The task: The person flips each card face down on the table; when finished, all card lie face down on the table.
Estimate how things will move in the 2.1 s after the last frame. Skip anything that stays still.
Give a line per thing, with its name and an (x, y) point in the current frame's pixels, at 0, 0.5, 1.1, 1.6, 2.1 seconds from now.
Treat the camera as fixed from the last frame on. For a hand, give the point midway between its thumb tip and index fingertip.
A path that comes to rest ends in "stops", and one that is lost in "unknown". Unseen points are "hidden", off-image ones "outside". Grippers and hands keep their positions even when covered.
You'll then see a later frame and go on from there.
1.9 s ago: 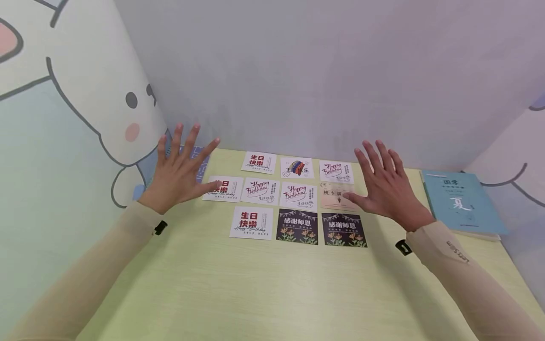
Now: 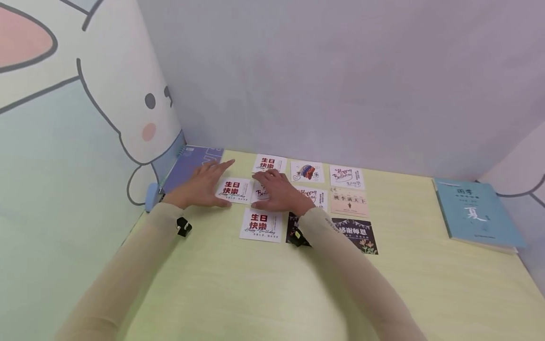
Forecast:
white card with red Chinese birthday characters: (234, 190) (235, 191) (237, 187) (231, 181) (233, 177)

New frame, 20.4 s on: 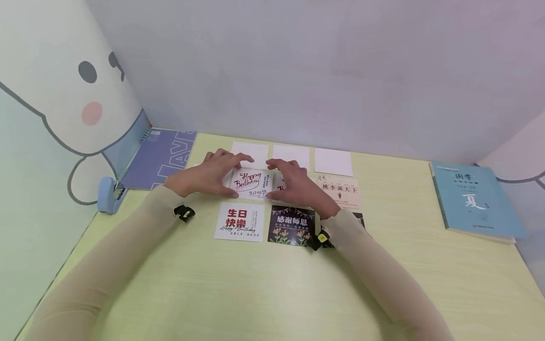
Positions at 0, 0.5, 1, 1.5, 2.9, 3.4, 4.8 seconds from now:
white Happy Birthday script card: hidden (249, 184) (247, 184) (250, 179) (249, 172) (242, 179) (251, 191)

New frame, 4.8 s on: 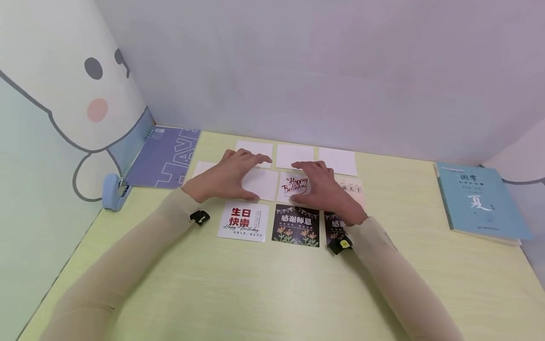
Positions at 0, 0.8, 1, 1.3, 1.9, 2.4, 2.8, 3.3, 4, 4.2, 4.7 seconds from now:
white Happy Birthday script card: (295, 187) (305, 188) (306, 188) (306, 187) (308, 184) (312, 183) (313, 182) (321, 172) (307, 184) stops
left hand: (265, 181) (295, 187) (297, 187) (296, 187) (295, 185) (310, 188) (314, 186) (311, 177) (294, 184) stops
right hand: (292, 182) (313, 186) (317, 185) (318, 184) (319, 186) (323, 183) (323, 179) (314, 186) stops

